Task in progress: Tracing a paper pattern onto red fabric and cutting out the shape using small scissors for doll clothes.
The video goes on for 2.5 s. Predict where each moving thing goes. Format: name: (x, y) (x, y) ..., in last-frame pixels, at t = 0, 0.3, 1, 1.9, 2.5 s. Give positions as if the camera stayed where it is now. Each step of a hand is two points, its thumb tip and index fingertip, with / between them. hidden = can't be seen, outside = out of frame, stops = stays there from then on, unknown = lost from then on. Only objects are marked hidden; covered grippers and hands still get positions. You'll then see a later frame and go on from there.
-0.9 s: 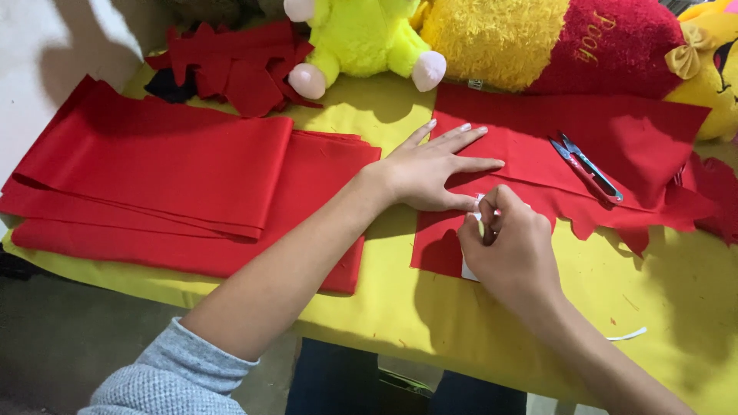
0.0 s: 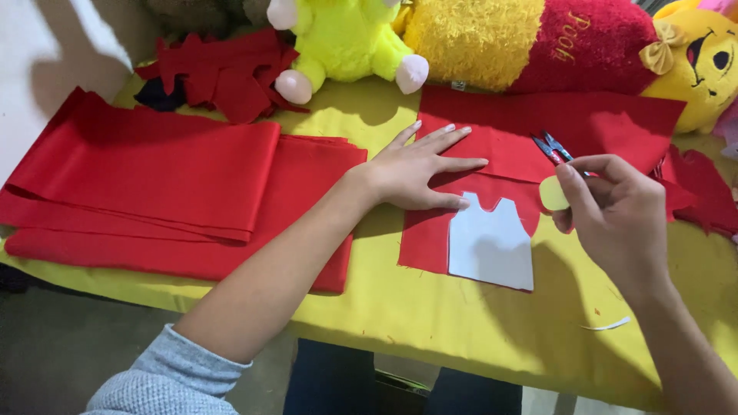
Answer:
white paper dress pattern: (490, 246) (490, 246) (507, 240) (707, 189) outside
yellow tailor's chalk: (553, 194) (594, 248) hidden (632, 246) hidden
left hand: (468, 205)/(486, 165) (466, 204)/(484, 163) (476, 206)/(487, 163) (609, 161)/(606, 145) (712, 203)/(689, 163)
right hand: (561, 168)/(563, 179) (583, 207)/(586, 234) (476, 276)/(517, 198) (649, 256)/(653, 270) outside

